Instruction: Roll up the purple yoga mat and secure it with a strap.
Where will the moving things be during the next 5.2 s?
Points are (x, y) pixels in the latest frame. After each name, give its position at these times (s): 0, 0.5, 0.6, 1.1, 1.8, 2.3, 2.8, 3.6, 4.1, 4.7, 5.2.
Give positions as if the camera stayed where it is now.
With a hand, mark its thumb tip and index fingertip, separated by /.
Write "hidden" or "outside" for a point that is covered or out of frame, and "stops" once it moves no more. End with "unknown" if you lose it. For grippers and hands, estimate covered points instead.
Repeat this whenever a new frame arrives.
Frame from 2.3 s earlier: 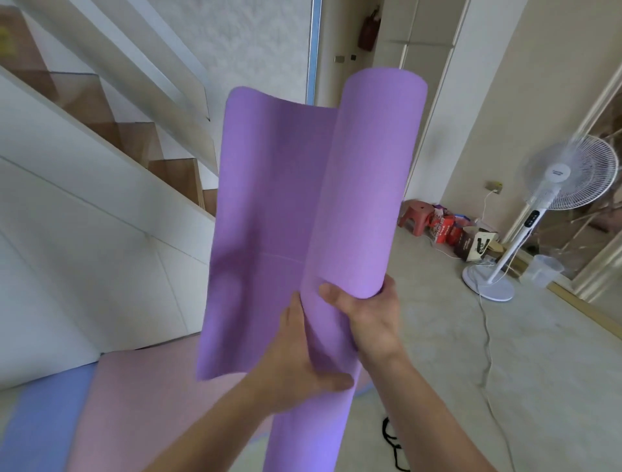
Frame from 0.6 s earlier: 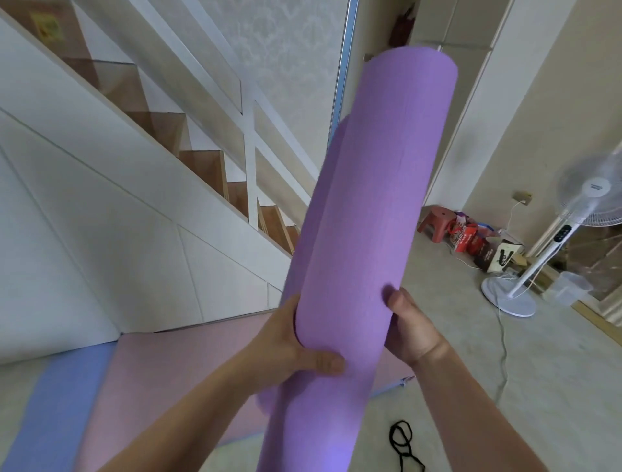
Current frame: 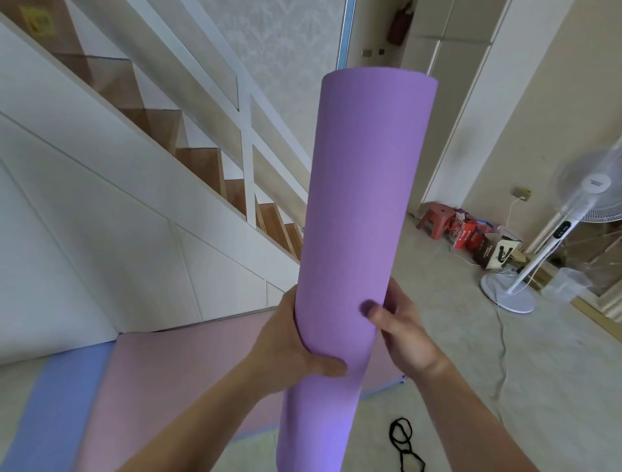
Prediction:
purple yoga mat: (345, 272) (333, 302) (324, 317) (366, 385) (389, 396) (383, 407) (383, 407) (383, 416) (385, 417) (356, 400) (311, 388)
left hand: (346, 373)/(326, 284) (295, 287)/(297, 275) (273, 234)/(297, 249) (349, 380)/(359, 363) (370, 402)/(381, 385) (373, 377)/(372, 393) (374, 376)/(372, 394) (367, 405)/(370, 390) (372, 393)/(378, 398) (359, 428)/(365, 385) (345, 426)/(354, 401)
right hand: (352, 308)/(352, 273) (327, 362)/(350, 298) (322, 373)/(348, 311) (377, 422)/(370, 406) (400, 371)/(394, 391) (383, 367)/(377, 388) (385, 372)/(384, 388) (387, 407)/(378, 389) (389, 406)/(382, 382) (384, 400)/(377, 380) (354, 425)/(367, 399)

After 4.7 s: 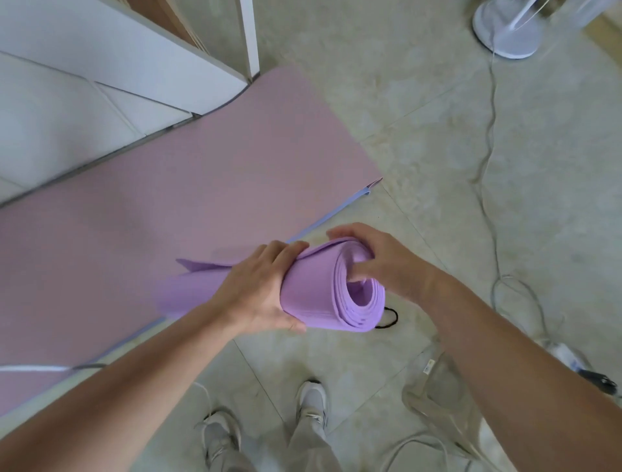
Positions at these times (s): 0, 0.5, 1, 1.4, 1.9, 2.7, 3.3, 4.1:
purple yoga mat: (287, 288) (225, 252) (247, 256) (244, 255) (263, 253) (204, 218) outside outside
black elastic strap loop: (387, 317) (387, 317) (387, 317) (387, 317) (377, 278) (239, 193) outside outside
left hand: (302, 332)/(306, 246) (294, 283)/(301, 247) (257, 276)/(270, 233) (267, 272)/(271, 238) (268, 269)/(271, 234) (216, 236)/(198, 197) outside outside
right hand: (347, 279)/(327, 235) (306, 280)/(320, 241) (324, 278)/(332, 249) (325, 281)/(334, 246) (368, 281)/(370, 283) (270, 170)/(262, 161) outside outside

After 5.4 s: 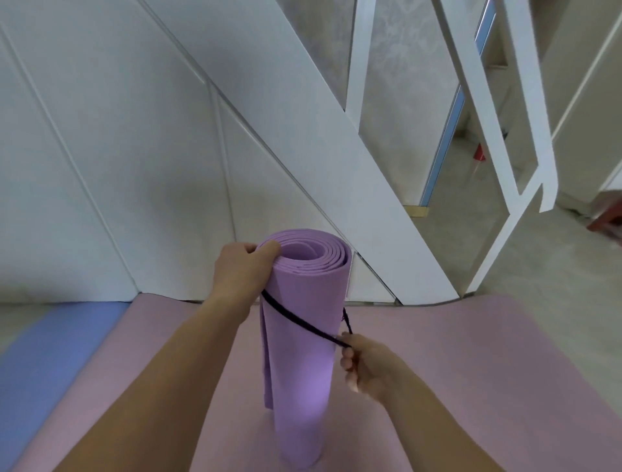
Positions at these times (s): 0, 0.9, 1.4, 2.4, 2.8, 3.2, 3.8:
purple yoga mat: (303, 346) (297, 351) (297, 351) (323, 353) (316, 362) (298, 360) (203, 135)
black elastic strap loop: (306, 324) (306, 348) (304, 387) (315, 396) (310, 412) (296, 415) (223, 242)
left hand: (280, 250)/(272, 264) (263, 328)/(266, 324) (262, 369)/(270, 371) (302, 295)/(306, 300) (283, 301)/(288, 327) (287, 241)/(290, 252) (209, 139)/(181, 171)
right hand: (338, 344)/(345, 345) (356, 342)/(359, 329) (336, 353)/(333, 360) (374, 297)/(357, 299) (292, 251)/(298, 226) (297, 246)/(286, 215) (224, 121)/(235, 130)

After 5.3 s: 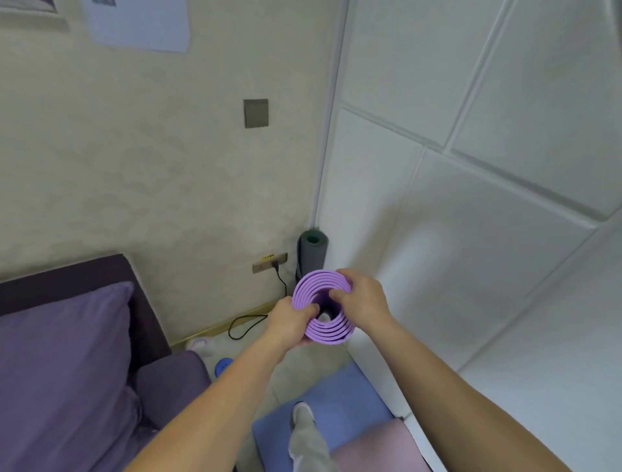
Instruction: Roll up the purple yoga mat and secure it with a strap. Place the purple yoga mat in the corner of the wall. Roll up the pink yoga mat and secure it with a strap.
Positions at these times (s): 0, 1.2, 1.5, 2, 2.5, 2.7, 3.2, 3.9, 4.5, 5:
purple yoga mat: (324, 308) (326, 263) (326, 260) (316, 306) stops
pink yoga mat: (381, 451) (381, 451) (381, 451) (381, 451) (381, 451) (381, 451) (381, 451) (381, 451) outside outside
left hand: (316, 308)/(315, 310) (325, 257)/(318, 265) (323, 254)/(321, 262) (311, 253)/(311, 255) (347, 280)/(349, 286) (424, 332)/(423, 338) outside unknown
right hand: (333, 289)/(332, 274) (332, 259)/(333, 252) (327, 258)/(333, 257) (332, 255)/(335, 251) (395, 288)/(398, 285) (471, 348)/(470, 343) outside unknown

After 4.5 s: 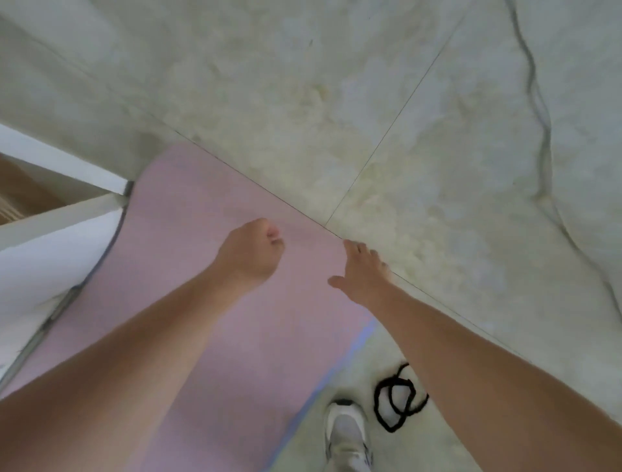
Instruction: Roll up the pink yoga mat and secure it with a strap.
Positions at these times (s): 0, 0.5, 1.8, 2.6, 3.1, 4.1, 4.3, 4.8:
left hand: (278, 238)/(276, 231) (274, 250)/(275, 225) unknown

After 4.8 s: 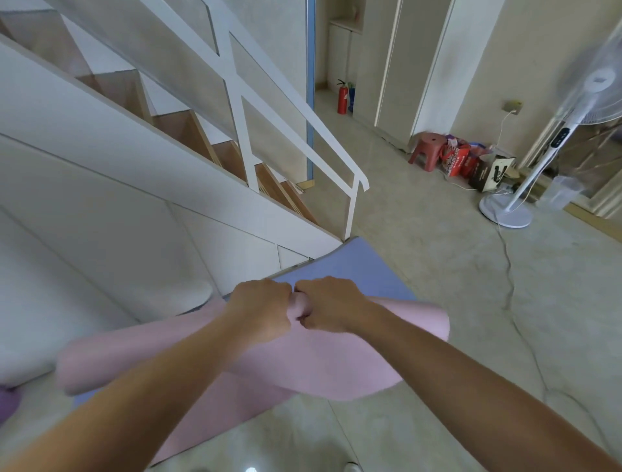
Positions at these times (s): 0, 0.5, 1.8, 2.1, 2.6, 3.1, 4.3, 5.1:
pink yoga mat: (282, 350) (265, 344) (259, 343) (255, 335) (250, 329) (244, 322) (238, 322) (258, 318)
left hand: (276, 311)/(280, 300) (266, 320)/(264, 307) (257, 321)/(257, 288) (262, 335)/(266, 281) (268, 337)/(264, 289) (261, 325)/(256, 271) (243, 322)/(249, 297) (261, 324)/(253, 260)
right hand: (305, 320)/(305, 301) (293, 326)/(289, 295) (283, 325)/(277, 288) (291, 321)/(281, 291) (298, 320)/(283, 290) (304, 307)/(292, 280) (298, 306)/(269, 252) (307, 292)/(278, 258)

